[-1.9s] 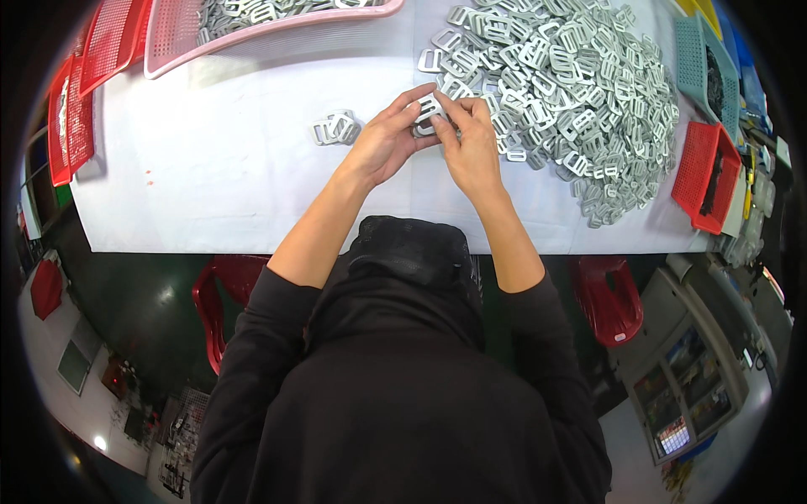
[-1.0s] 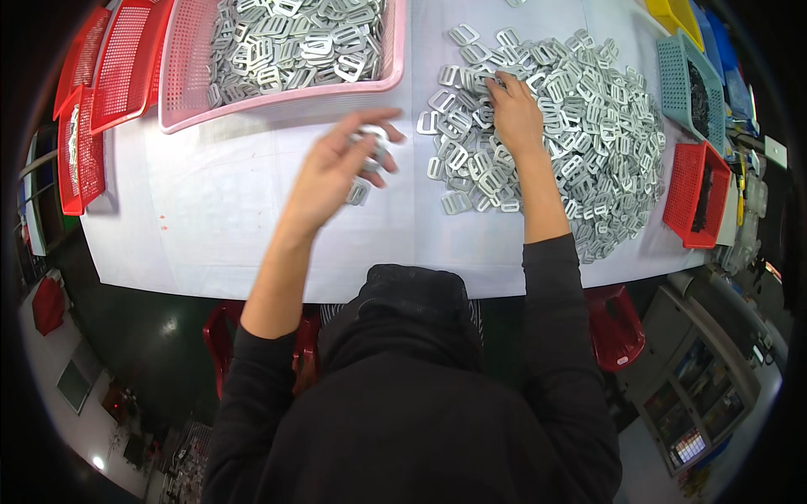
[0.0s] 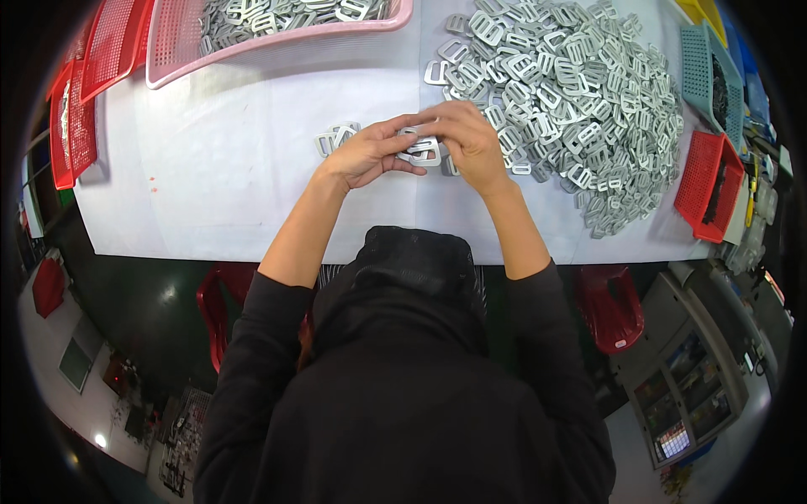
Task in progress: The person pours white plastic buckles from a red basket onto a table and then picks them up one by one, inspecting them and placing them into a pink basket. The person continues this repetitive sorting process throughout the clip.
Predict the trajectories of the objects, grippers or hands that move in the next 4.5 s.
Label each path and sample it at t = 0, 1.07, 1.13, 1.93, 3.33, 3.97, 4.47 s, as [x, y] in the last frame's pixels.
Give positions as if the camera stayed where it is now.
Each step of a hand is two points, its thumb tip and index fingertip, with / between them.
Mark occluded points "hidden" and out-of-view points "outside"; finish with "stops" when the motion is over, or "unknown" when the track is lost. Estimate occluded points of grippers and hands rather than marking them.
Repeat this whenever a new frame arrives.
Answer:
stack of silver-white buckles: [419, 149] [404, 154] [405, 152] [402, 146] [386, 149] [402, 150] [333, 90]
left hand: [413, 127]/[431, 121] [406, 148]/[421, 132] [406, 143]/[421, 129] [401, 123]/[422, 121] [391, 140]/[398, 127] [401, 134]/[416, 121] outside
right hand: [445, 126]/[435, 120] [489, 133]/[490, 114] [492, 131]/[493, 113] [411, 149]/[424, 138] [449, 140]/[456, 143] [440, 133]/[447, 127] [524, 128]/[536, 120]

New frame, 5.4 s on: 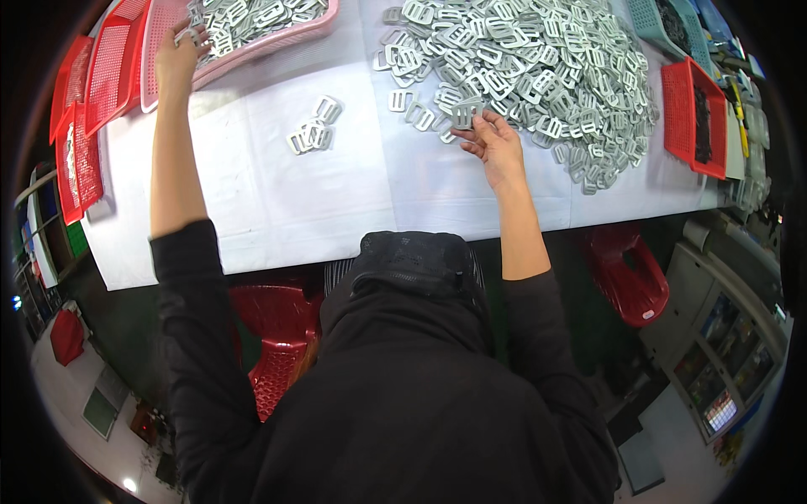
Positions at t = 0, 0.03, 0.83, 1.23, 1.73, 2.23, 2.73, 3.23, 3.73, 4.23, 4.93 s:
stack of silver-white buckles: [190, 37] [198, 34] [371, 141] [391, 140] [329, 135] [343, 140] [361, 144] [390, 145] [393, 146] [399, 147] [374, 137]
left hand: [193, 28]/[192, 22] [207, 31]/[208, 25] [367, 140]/[373, 120] [385, 126]/[405, 117] [325, 127]/[333, 113] [333, 124]/[350, 116] [359, 134]/[369, 122] [381, 127]/[401, 124] [393, 130]/[409, 127] [400, 136]/[411, 126] [358, 111]/[389, 117]
right hand: [478, 114]/[472, 112] [474, 114]/[466, 111] [459, 116]/[463, 103] [426, 124]/[422, 117] [391, 124]/[389, 120] [406, 94]/[409, 89] [430, 128]/[419, 115] [446, 108]/[451, 95] [437, 129]/[432, 115] [433, 124]/[439, 116] [445, 118]/[448, 107]

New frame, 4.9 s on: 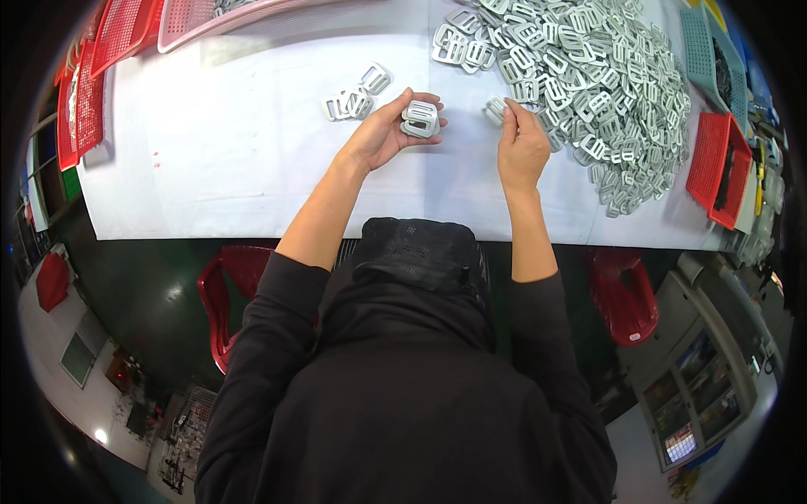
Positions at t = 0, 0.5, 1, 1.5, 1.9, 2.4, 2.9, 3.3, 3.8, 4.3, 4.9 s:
stack of silver-white buckles: [420, 118] [362, 8] [339, 14] [315, 22] [420, 111] [444, 125] [462, 128] [444, 124] [408, 101] [397, 94] [436, 91]
left hand: [408, 88]/[439, 100] outside outside [314, 9]/outside [426, 74]/[447, 93] [454, 91]/[464, 103] [456, 102]/[477, 120] [437, 98]/[459, 109] [384, 75]/[413, 72] [396, 81]/[407, 72] [435, 77]/[435, 68]
right hand: [496, 114]/[501, 103] outside outside [454, 76]/[462, 66] [462, 88]/[455, 72] [499, 98]/[500, 85] [481, 107]/[467, 90] [460, 98]/[452, 90] [413, 89]/[414, 74] [480, 40]/[485, 24] [469, 83]/[480, 77]

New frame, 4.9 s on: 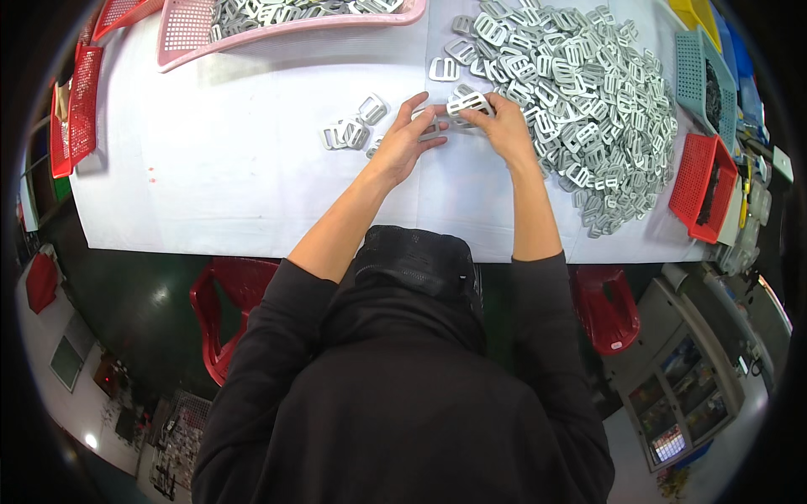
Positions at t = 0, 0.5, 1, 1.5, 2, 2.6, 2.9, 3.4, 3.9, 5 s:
stack of silver-white buckles: [429, 122] [408, 119] [375, 118] [382, 134] [274, 133] [356, 128] [384, 115] [390, 101] [413, 83] outside
small clump of silver-white buckles: [353, 134] hidden hidden hidden [313, 125] [289, 112] stops
left hand: [429, 109]/[429, 98] [403, 105]/[418, 95] [365, 96]/[388, 93] [372, 110]/[391, 107] [261, 123]/[270, 106] [348, 107]/[367, 101] [373, 89]/[395, 90] [392, 93]/[402, 78] [409, 73]/[419, 63] outside
right hand: [461, 115]/[471, 107] [481, 102]/[462, 90] [433, 105]/[435, 86] [394, 116]/[396, 114] [309, 138]/[318, 99] [426, 104]/[424, 90] [411, 101]/[418, 85] [458, 64]/[453, 60] [469, 43]/[482, 34] [496, 41]/[499, 29]

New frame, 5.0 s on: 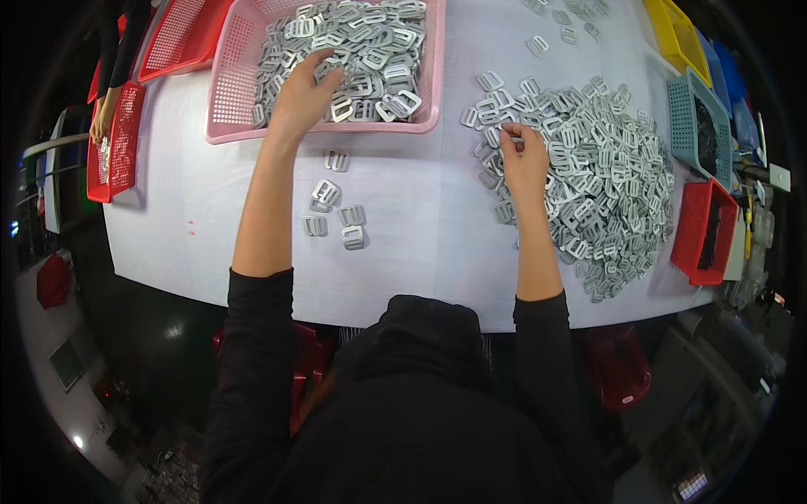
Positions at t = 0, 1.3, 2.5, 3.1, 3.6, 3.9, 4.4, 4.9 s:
stack of silver-white buckles: [328, 71] [452, 165] [451, 155] [444, 161] [421, 146] [328, 61] [370, 183] [385, 230]
left hand: [336, 76]/[329, 56] [457, 156]/[466, 147] [448, 140]/[455, 134] [444, 148]/[451, 140] [418, 132]/[424, 113] [340, 65]/[319, 42] [366, 182]/[382, 154] [385, 225]/[390, 209]
right hand: [499, 136]/[501, 124] [481, 127]/[483, 116] [483, 132]/[486, 122] [475, 124]/[483, 110] [487, 173]/[494, 164] [527, 189]/[533, 185] [466, 188]/[471, 169] [439, 205]/[437, 188]

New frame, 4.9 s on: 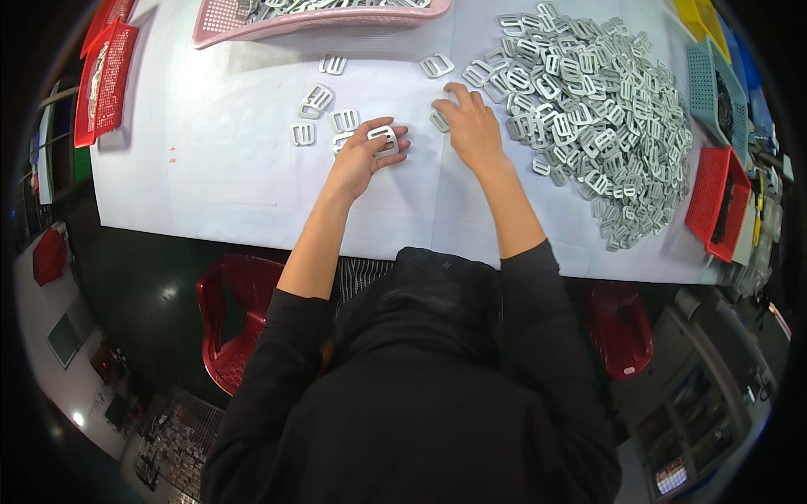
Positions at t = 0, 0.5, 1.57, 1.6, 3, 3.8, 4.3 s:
stack of silver-white buckles: [382, 141] [394, 113] [409, 107] [408, 108] outside [440, 123] [465, 127]
left hand: [383, 133]/[389, 120] [391, 104]/[394, 89] [388, 80]/[420, 87] [386, 80]/[419, 87] outside [446, 118]/[454, 101] [460, 116]/[468, 101]
right hand: [445, 117]/[444, 98] [435, 80]/[436, 60] [463, 82]/[466, 68] [461, 82]/[465, 68] [511, 129]/[516, 109] [521, 146]/[527, 131] [510, 121]/[529, 100]

